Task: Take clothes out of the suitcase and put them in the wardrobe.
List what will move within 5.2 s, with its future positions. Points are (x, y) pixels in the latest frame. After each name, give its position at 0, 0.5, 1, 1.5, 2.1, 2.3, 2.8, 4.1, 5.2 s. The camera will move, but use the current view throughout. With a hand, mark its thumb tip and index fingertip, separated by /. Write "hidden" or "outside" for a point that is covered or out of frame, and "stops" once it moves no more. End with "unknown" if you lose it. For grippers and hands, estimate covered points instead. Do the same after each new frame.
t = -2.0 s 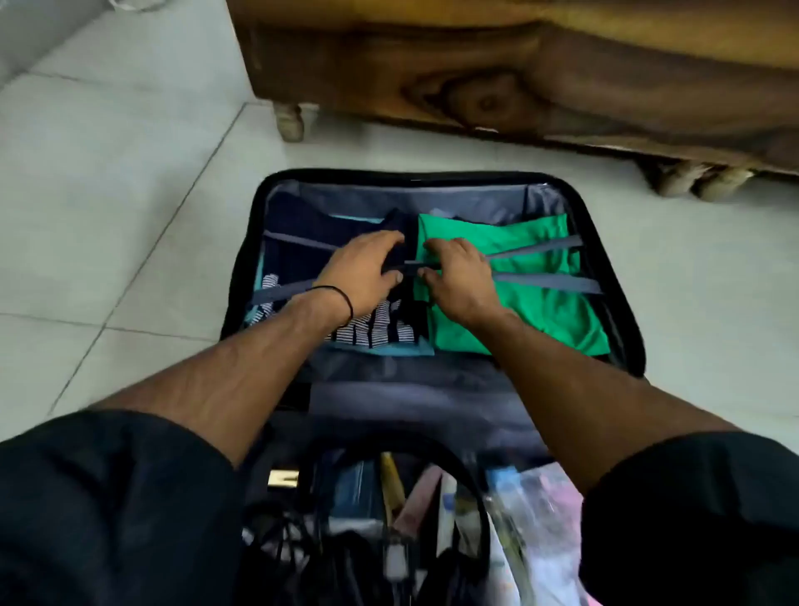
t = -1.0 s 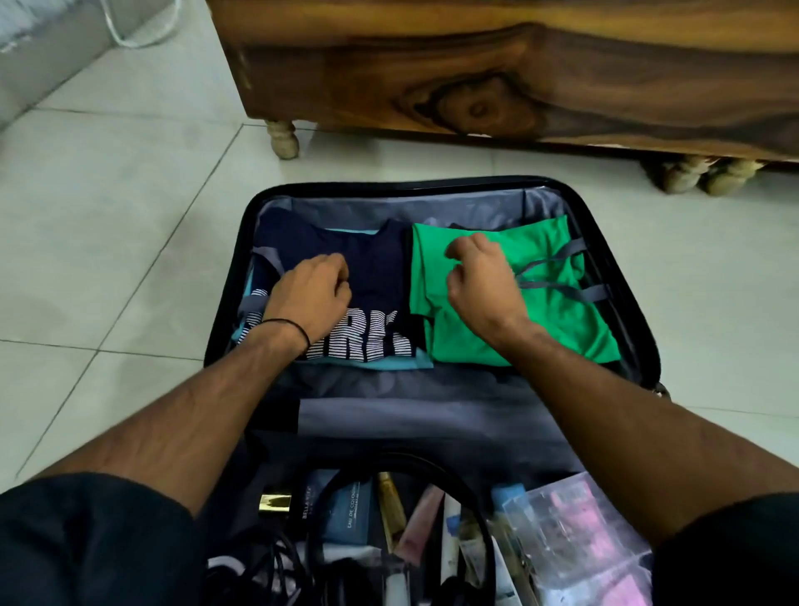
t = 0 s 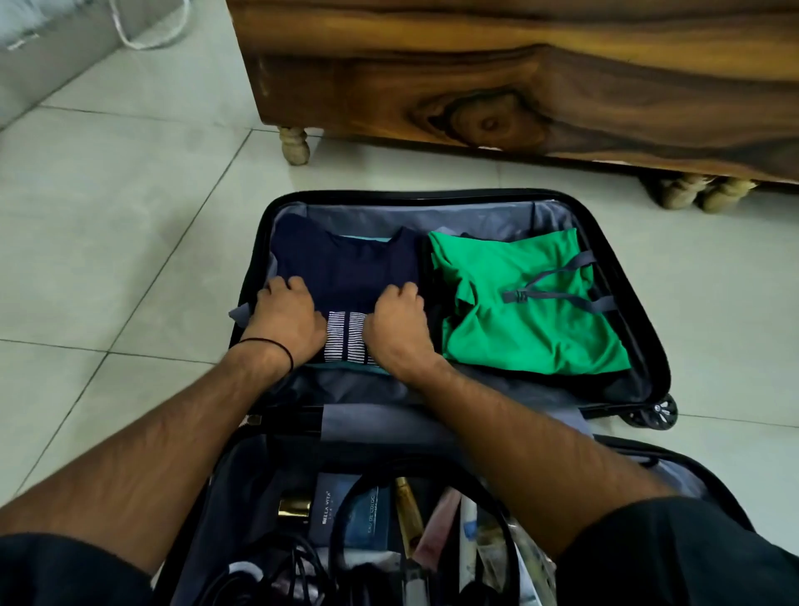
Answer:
folded navy and teal shirt stack: (351, 294) (353, 295) (348, 296) (435, 214) outside hidden hidden hidden hidden
left hand: (316, 311)/(293, 293) (315, 311)/(294, 291) (320, 313)/(296, 288) (329, 179)/(370, 221) outside unknown
right hand: (382, 315)/(393, 301) (377, 284)/(435, 290) (345, 276)/(368, 273) (438, 175)/(440, 163) outside unknown

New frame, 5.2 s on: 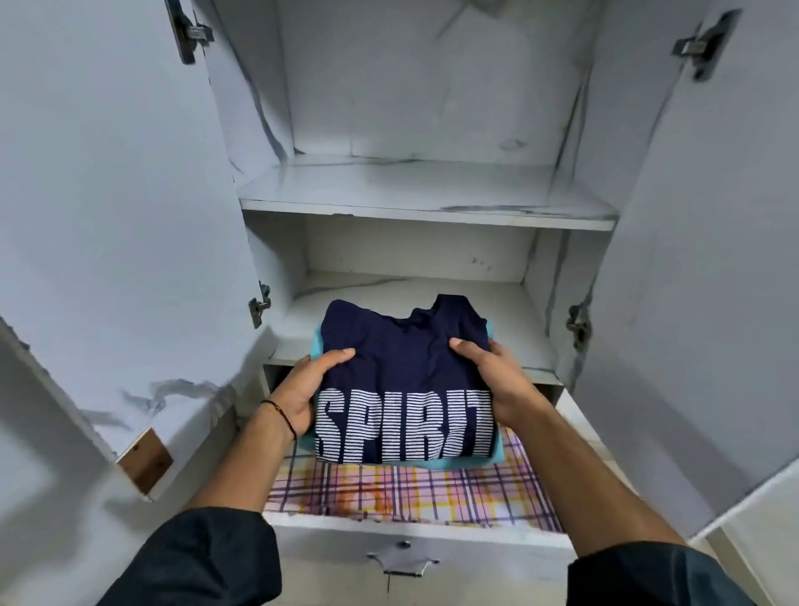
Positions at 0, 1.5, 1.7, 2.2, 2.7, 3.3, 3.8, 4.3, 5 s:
folded navy and teal shirt stack: (403, 385) (343, 176) (340, 161) (333, 167) (330, 168) (320, 145) (320, 145) hidden hidden
left hand: (357, 354)/(363, 354) (300, 146)/(307, 147) (300, 132)/(293, 134) (293, 127)/(290, 111) (321, 148)/(313, 148) (281, 179)/(289, 176) outside unknown
right hand: (450, 343)/(450, 338) (384, 143)/(382, 148) (381, 130)/(379, 135) (358, 138)/(394, 135) (338, 160)/(353, 155) (323, 164)/(313, 171) outside unknown

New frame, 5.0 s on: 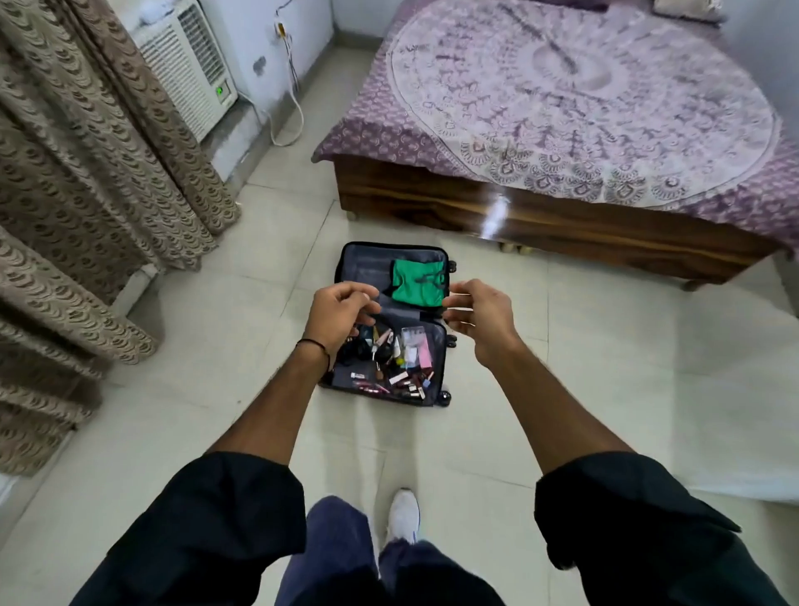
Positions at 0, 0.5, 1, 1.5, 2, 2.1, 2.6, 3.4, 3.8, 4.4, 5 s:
folded green and black clothes stack: (418, 282) (418, 282) (418, 282) (415, 282) (416, 283) (416, 285) (414, 286) (405, 289) (400, 286) (394, 243) (406, 251)
left hand: (361, 298)/(375, 296) (359, 206)/(368, 209) (390, 246)/(394, 249) (400, 279)/(392, 279) (406, 280)/(403, 282) (405, 283)/(402, 283) (403, 281)/(401, 282) (391, 289)/(394, 287) (387, 284)/(389, 281) (370, 234)/(370, 227) (351, 226)/(360, 208)
right hand: (462, 292)/(450, 291) (426, 208)/(419, 213) (428, 252)/(424, 253) (422, 291)/(442, 286) (425, 285)/(440, 283) (426, 285)/(441, 285) (423, 287)/(440, 287) (414, 288)/(425, 289) (412, 287)/(415, 282) (415, 243)/(419, 235) (453, 262)/(466, 242)

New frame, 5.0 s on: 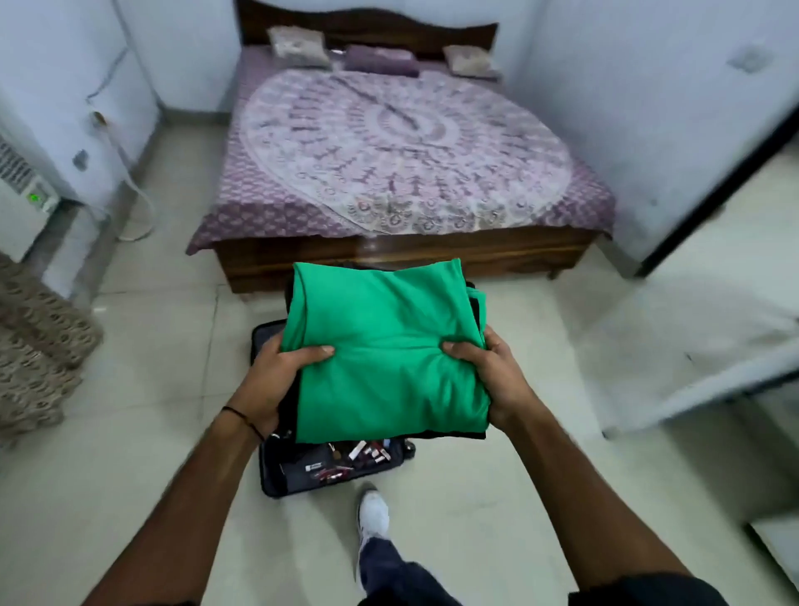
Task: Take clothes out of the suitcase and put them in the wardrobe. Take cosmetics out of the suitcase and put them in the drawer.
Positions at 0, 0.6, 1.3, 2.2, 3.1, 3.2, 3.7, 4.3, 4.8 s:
folded green and black clothes stack: (387, 352) outside hidden hidden hidden hidden hidden hidden hidden
left hand: (335, 351)/(335, 328) (754, 513)/(748, 467) unknown
right hand: (445, 353)/(446, 329) outside unknown

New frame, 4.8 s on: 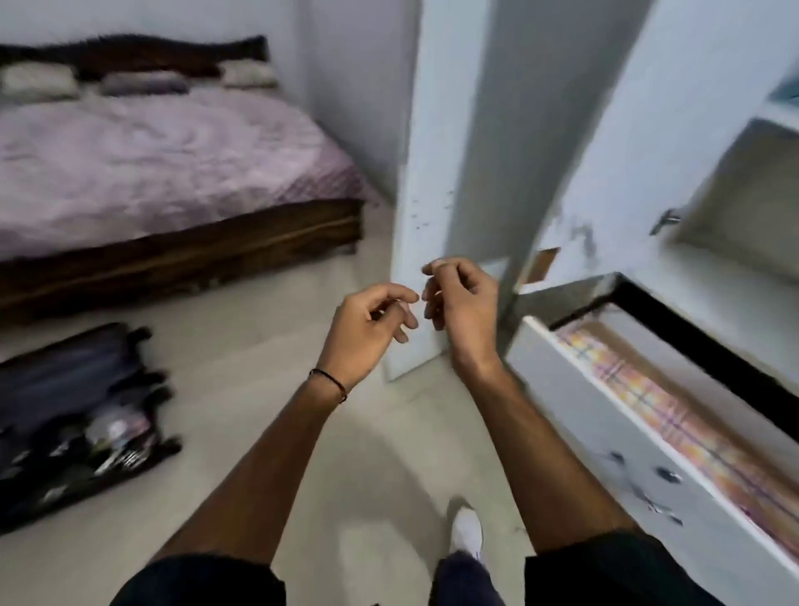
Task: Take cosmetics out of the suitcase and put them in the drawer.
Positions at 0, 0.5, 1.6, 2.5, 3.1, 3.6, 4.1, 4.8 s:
clear plastic cosmetics organizer: (121, 427) (121, 427) (121, 427) (112, 425) (115, 426) (123, 396) (172, 400) (161, 410)
left hand: (395, 311)/(415, 308) outside outside (79, 410)/(79, 405) (97, 409)/(101, 411) (106, 378)/(119, 381) (154, 393)/(160, 385) (136, 399)/(143, 395)
right hand: (438, 273)/(425, 282) (28, 335)/(20, 349) outside (103, 408)/(107, 407) (86, 435)/(109, 418) (98, 405)/(121, 387) (158, 400)/(177, 389) (158, 398)/(172, 389)

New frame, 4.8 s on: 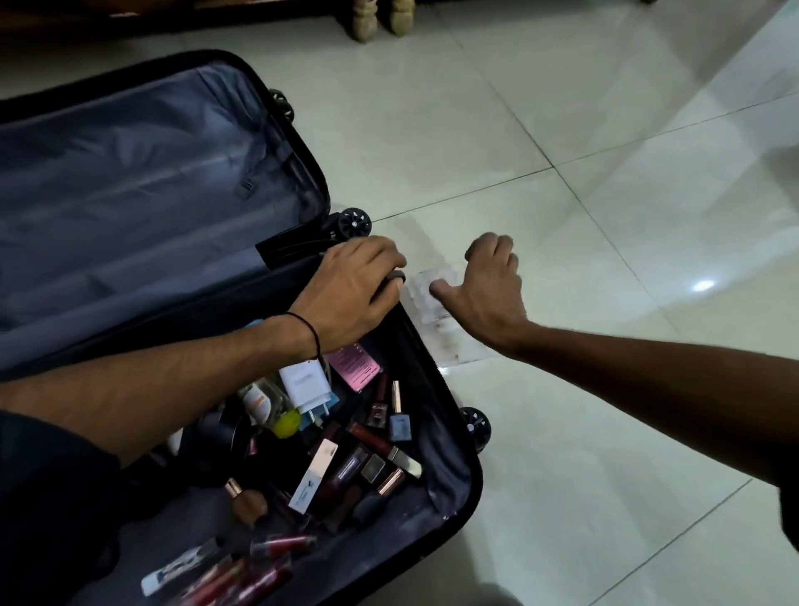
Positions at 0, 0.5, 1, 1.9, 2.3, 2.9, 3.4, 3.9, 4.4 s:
bunch of clear lipstick tubes, white and red: (191, 578) (191, 578) (173, 585) (180, 572) (220, 590) (196, 579) (170, 594) (169, 596) (181, 542)
bunch of clear lipstick tubes, red and pink: (268, 566) (268, 566) (250, 576) (245, 534) (276, 513) (284, 532) (268, 547) (276, 544) (311, 450)
left hand: (398, 280)/(402, 267) (171, 468)/(185, 464) (174, 591)/(172, 552) (183, 580)/(174, 559) outside/(224, 567) (225, 595)/(205, 582) (204, 599)/(197, 583) (209, 605)/(192, 588) (245, 528)/(219, 532)
right hand: (436, 281)/(470, 258) (228, 507)/(217, 500) (212, 586)/(214, 555) (236, 552)/(249, 540) (254, 556)/(262, 540) (266, 532)/(268, 534) (234, 596)/(269, 548) (251, 574)/(251, 532) (256, 472)/(275, 484)

